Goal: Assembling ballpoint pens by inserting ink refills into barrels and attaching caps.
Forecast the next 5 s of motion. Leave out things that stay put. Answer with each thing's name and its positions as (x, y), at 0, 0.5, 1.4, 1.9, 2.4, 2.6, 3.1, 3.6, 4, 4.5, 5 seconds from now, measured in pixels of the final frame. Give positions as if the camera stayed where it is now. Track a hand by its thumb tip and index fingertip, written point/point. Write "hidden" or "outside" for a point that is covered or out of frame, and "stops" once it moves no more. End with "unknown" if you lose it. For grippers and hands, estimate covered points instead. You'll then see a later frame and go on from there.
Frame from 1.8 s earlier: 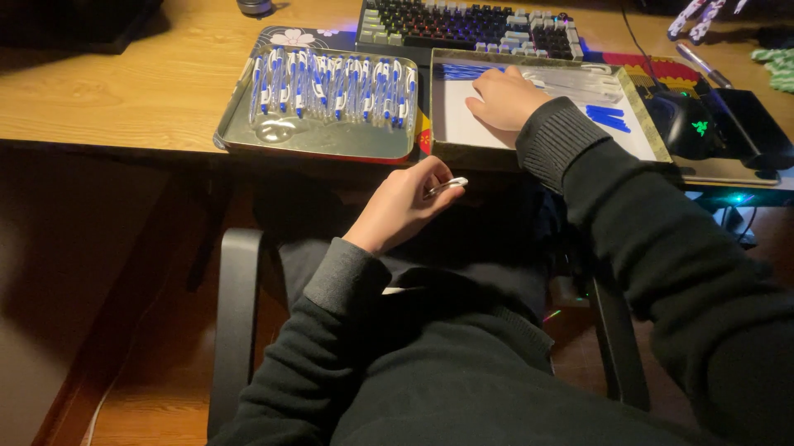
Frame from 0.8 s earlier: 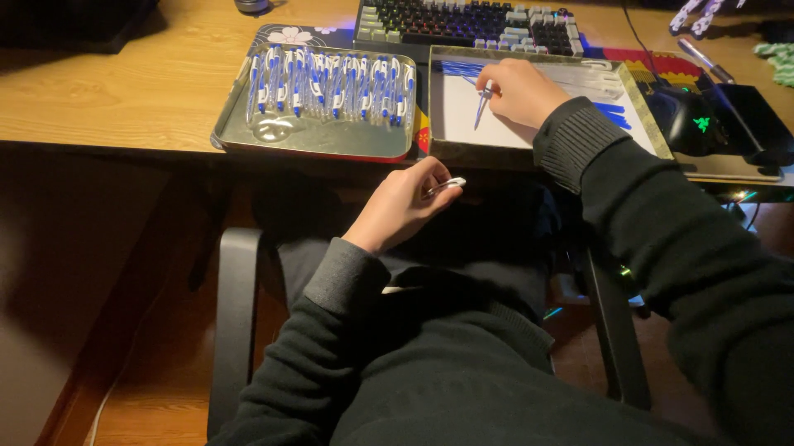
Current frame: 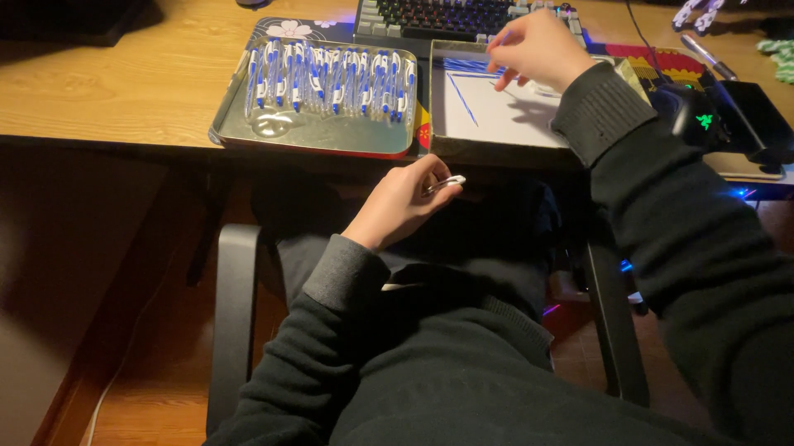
clear pen barrel with white clip: (440, 186) (437, 180) (430, 171) (431, 168) (428, 176) (433, 178) (436, 176) (438, 179) stops
thin blue ink refill: (501, 59) (573, 39) (514, 138) (485, 150) hidden hidden hidden hidden hidden hidden hidden
left hand: (459, 190)/(443, 187) (453, 183)/(459, 174) (462, 168)/(452, 164) (463, 167)/(459, 161) (457, 170)/(458, 152) (463, 174)/(465, 162) (464, 178)/(463, 168) (464, 180)/(463, 172) (465, 182)/(463, 174) stops
right hand: (492, 53)/(489, 58) (562, 34)/(544, 35) (524, 123)/(525, 116) (510, 128)/(491, 134) (566, 100)/(548, 103) (624, 92)/(609, 99) (612, 126)/(608, 119) (605, 117)/(602, 104) (600, 116)/(598, 103) (604, 116)/(596, 108) (611, 128)/(599, 127)

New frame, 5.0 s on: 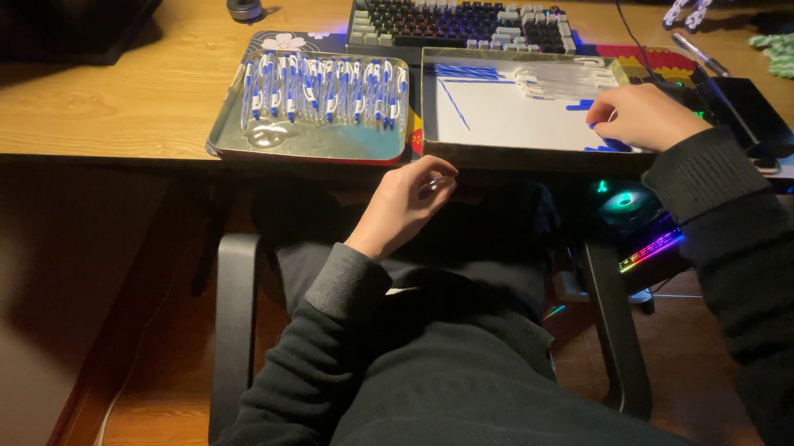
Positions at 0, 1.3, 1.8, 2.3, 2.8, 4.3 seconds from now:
blue pen push cap: hidden hidden hidden hidden (594, 107) (560, 109)
right hand: (601, 127)/(590, 126) (585, 109)/(583, 101) (587, 114)/(587, 109) (590, 134)/(589, 130) (585, 114)/(586, 117) (586, 96)/(592, 94)

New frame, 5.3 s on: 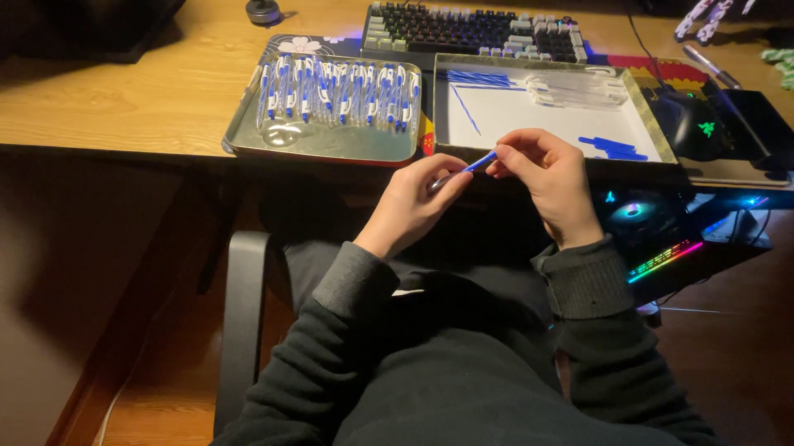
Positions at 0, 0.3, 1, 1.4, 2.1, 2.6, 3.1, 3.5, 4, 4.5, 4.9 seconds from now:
clear pen barrel with white clip: (440, 183) (430, 179) (434, 181) (440, 182) (453, 180) (461, 174) (458, 172) (452, 175) (462, 175) (466, 180) (472, 179)
blue pen push cap: (480, 162) (477, 160) (476, 163) (468, 169) (476, 164) (482, 161) (480, 163) (475, 169) (484, 167) (494, 174) (504, 177)
left hand: (472, 180)/(472, 168) (460, 167)/(462, 161) (464, 175)/(462, 165) (467, 178)/(467, 169) (469, 185)/(464, 176) (461, 186)/(460, 175) (455, 182)/(453, 172) (456, 185)/(455, 174) (456, 189)/(459, 176) (466, 188)/(469, 176) (467, 186)/(473, 178)
right hand: (498, 146)/(501, 141) (488, 151)/(491, 147) (485, 156)/(485, 150) (468, 174)/(468, 162) (459, 183)/(457, 171) (489, 157)/(489, 147) (495, 148)/(461, 159) (491, 154)/(464, 162) (501, 144)/(462, 157) (503, 151)/(469, 166) (509, 155)/(477, 168)

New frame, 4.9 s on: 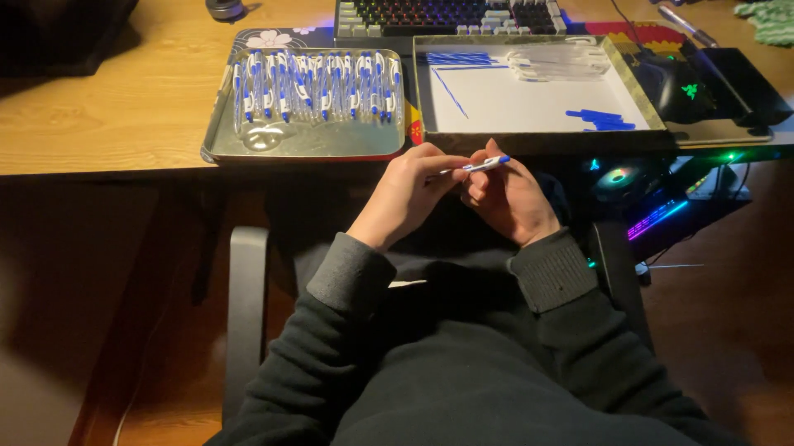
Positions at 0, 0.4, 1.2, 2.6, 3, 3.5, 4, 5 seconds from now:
clear pen barrel with white clip: (469, 168) (470, 167) (231, 94) (232, 101) stops
clear pen barrel with white clip: hidden hidden hidden (551, 78) (551, 78) (544, 92) (503, 68) (420, 112)
left hand: (463, 174)/(468, 165) (466, 173)/(470, 162) (275, 113)/(271, 104) (405, 141)/(413, 130) (407, 145)/(412, 135) (407, 146)/(414, 138) (429, 132)/(423, 99) (391, 109)/(396, 100)
right hand: (500, 138)/(469, 154) (510, 137)/(473, 152) (489, 148)/(466, 150) (554, 98)/(559, 77) (556, 94)/(557, 68) (558, 94)/(550, 83) (499, 82)/(497, 77) (443, 133)/(448, 132)

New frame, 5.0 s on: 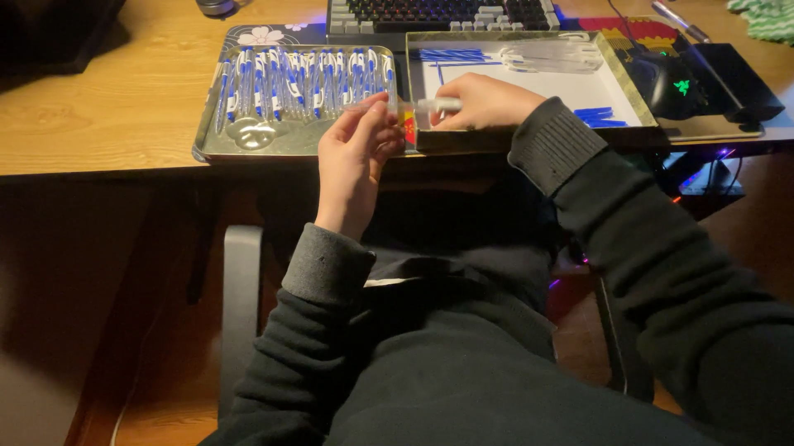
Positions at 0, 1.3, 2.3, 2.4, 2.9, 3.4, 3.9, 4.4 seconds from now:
clear pen barrel with white clip: (412, 108) (394, 120) (395, 121) (394, 123) (412, 124) (420, 122) (424, 128) (431, 130)
tiny metal pen spring: hidden hidden hidden hidden hidden hidden (450, 104) (471, 77)
left hand: (382, 105)/(388, 96) (406, 144)/(401, 102) (406, 143)/(410, 108) (406, 142)/(410, 108) (420, 145)/(421, 117) (426, 145)/(430, 120) (426, 146)/(431, 128) (434, 138)/(442, 138)
right hand: (437, 128)/(441, 127) (467, 94)/(462, 103) (431, 85)/(431, 82) (426, 93)/(428, 91) (439, 139)/(436, 133) (444, 135)/(444, 130) (447, 115)/(453, 113) (472, 78)/(469, 76)

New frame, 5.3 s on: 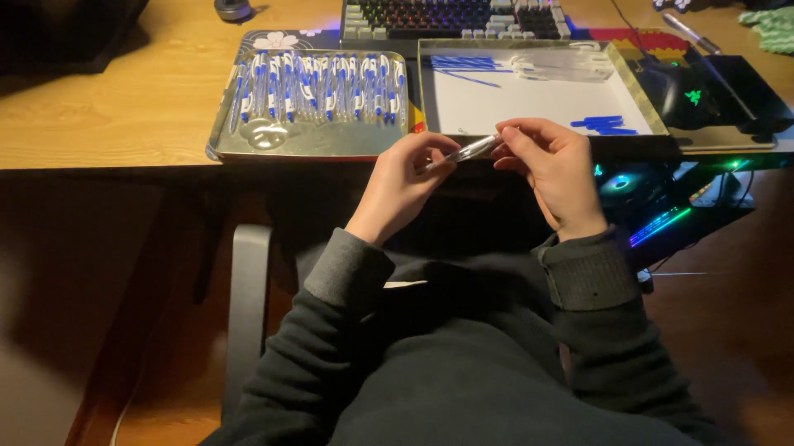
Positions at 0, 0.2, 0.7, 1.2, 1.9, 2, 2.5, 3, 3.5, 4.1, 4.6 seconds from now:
thin blue ink refill: (473, 79) (473, 79) (473, 79) (473, 79) (452, 79) (452, 89) (472, 91) (530, 127) (506, 135) (508, 131) (497, 140)
clear pen barrel with white clip: (455, 156) (455, 157) (451, 162) (445, 151) (443, 153) (441, 152) (437, 148) (439, 153) (436, 158) (435, 165) (441, 172)
left hand: (454, 167)/(458, 147) (458, 167)/(459, 146) (463, 173)/(464, 161) (453, 156)/(451, 167) (451, 158)/(449, 169) (450, 159)/(453, 162) (438, 155)/(451, 131) (452, 157)/(454, 138) (449, 160)/(458, 141) (457, 166)/(461, 147) (462, 177)/(464, 154)
right hand: (504, 129)/(501, 123) (496, 134)/(491, 128) (484, 137)/(473, 133) (453, 102)/(453, 86) (451, 88)/(462, 106) (463, 83)/(452, 90) (478, 68)/(467, 58) (557, 108)/(562, 93) (535, 116)/(531, 109) (554, 109)/(551, 101) (522, 121)/(520, 112)

